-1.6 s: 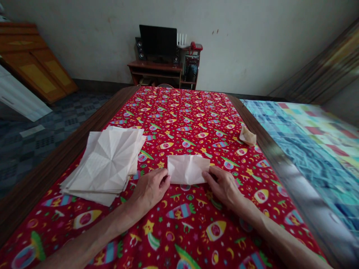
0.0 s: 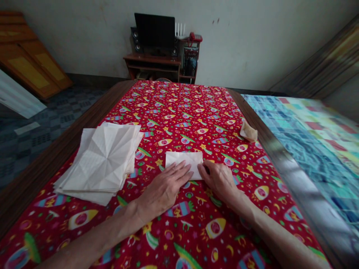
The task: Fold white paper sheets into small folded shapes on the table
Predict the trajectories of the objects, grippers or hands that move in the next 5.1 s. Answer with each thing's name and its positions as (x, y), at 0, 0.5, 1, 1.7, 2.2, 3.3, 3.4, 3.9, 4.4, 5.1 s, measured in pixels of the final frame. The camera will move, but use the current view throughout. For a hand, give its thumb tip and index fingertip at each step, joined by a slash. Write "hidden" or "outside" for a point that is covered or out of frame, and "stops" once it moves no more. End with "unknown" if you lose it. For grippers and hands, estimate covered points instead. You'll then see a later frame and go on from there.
small creased white paper sheet: (184, 164) (184, 165) (184, 165) (184, 164) (185, 166) (185, 167) (185, 165) (186, 164) (184, 172) (185, 173)
left hand: (179, 182)/(194, 173) (186, 187)/(196, 175) (186, 190)/(196, 178) (186, 190)/(193, 180) (177, 195)/(186, 180) (173, 182)/(173, 159) (174, 183)/(173, 160) (176, 181)/(178, 174) (167, 171)/(176, 167) (172, 183)/(177, 184)
right hand: (201, 165)/(205, 173) (201, 166)/(205, 174) (201, 166)/(205, 174) (193, 194)/(187, 176) (199, 213)/(199, 182) (194, 180)/(195, 165) (187, 186)/(184, 173) (184, 181)/(178, 178) (192, 187)/(183, 184) (202, 184)/(195, 184)

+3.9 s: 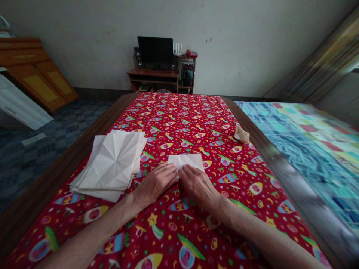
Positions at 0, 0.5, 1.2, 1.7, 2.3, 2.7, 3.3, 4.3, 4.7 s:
small creased white paper sheet: (186, 164) (184, 171) (185, 172) (185, 170) stops
left hand: (177, 179)/(179, 174) (169, 171)/(177, 168) (174, 182)/(179, 183) (174, 172)/(174, 156) (177, 170)/(180, 164) (189, 188)/(195, 173) (186, 192)/(189, 174) (180, 188)/(185, 175) (177, 186)/(185, 175)
right hand: (184, 180)/(179, 178) (192, 184)/(183, 182) (201, 181)/(195, 182) (198, 170)/(200, 178) (195, 167)/(200, 174) (195, 167)/(200, 173) (192, 206)/(187, 180) (196, 178)/(191, 163) (198, 172)/(201, 171)

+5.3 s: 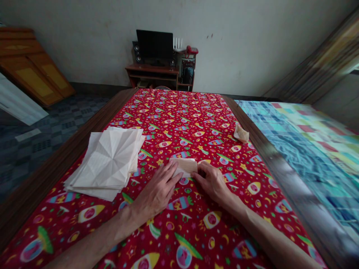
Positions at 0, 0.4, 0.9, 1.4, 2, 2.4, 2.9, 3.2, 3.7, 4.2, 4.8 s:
small creased white paper sheet: (185, 167) (195, 156) (187, 169) stops
left hand: (172, 184)/(183, 174) (168, 178)/(179, 162) (181, 187)/(184, 187) (180, 179)/(177, 184) (179, 177)/(175, 181) (179, 178)/(174, 182) (178, 177)/(175, 182) (178, 178)/(174, 182) (178, 180)/(187, 169) (171, 188)/(188, 180) (176, 185)/(186, 179)
right hand: (193, 173)/(196, 176) (206, 167)/(202, 167) (195, 185)/(192, 184) (195, 181)/(197, 185) (200, 193)/(192, 184) (199, 191)/(192, 182) (199, 189)/(192, 183) (198, 189)/(192, 182) (199, 188)/(194, 185) (200, 188)/(195, 185) (199, 166)/(199, 154)

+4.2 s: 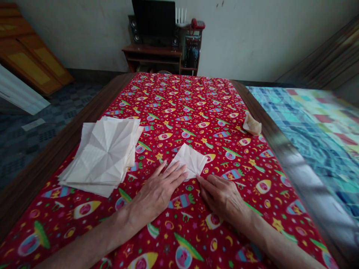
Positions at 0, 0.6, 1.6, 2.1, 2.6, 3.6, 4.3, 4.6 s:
small creased white paper sheet: (188, 162) (188, 162) (192, 171) (189, 168) stops
left hand: (172, 184)/(190, 176) (177, 182)/(188, 175) (168, 186)/(187, 176) (171, 187)/(188, 177) (179, 186)/(188, 179) (183, 180)/(187, 169) (185, 169)/(191, 163) (186, 167)/(184, 166)
right hand: (203, 186)/(197, 181) (203, 161)/(203, 147) (203, 199)/(193, 192) (197, 177)/(201, 183) (193, 173)/(197, 177) stops

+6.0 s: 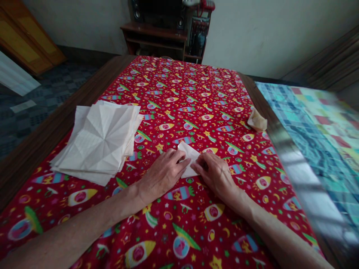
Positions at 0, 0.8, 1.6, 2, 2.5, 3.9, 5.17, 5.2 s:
left hand: (187, 167)/(191, 164) (165, 181)/(187, 172) (170, 182)/(186, 180) (175, 178)/(187, 179) (171, 171)/(190, 175) (186, 165)/(192, 150) (181, 156)/(181, 159) (180, 157)/(181, 160)
right hand: (195, 164)/(200, 167) (192, 164)/(190, 166) (193, 166)/(190, 167) (199, 189)/(185, 174) (207, 198)/(202, 175) (208, 168)/(210, 168) (205, 158)/(201, 161) (206, 159)/(200, 161)

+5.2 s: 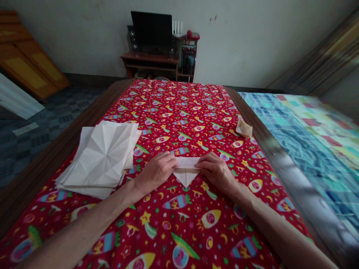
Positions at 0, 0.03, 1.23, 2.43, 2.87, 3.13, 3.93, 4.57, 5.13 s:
small creased white paper sheet: (186, 169) (186, 169) (185, 168) (186, 171) (187, 155) (184, 167) (183, 164) stops
left hand: (177, 166)/(177, 168) (176, 167)/(177, 169) (181, 192)/(190, 175) (178, 173)/(173, 169) (175, 154)/(177, 157) (172, 168)/(174, 171) (168, 165)/(164, 170) (170, 168)/(181, 161) (181, 186)/(192, 171)
right hand: (199, 166)/(195, 169) (200, 167)/(195, 169) (199, 193)/(191, 174) (195, 170)/(194, 155) (202, 159)/(199, 161) (197, 172)/(195, 174) (199, 165)/(200, 168) (198, 165)/(203, 170) (201, 166)/(201, 162)

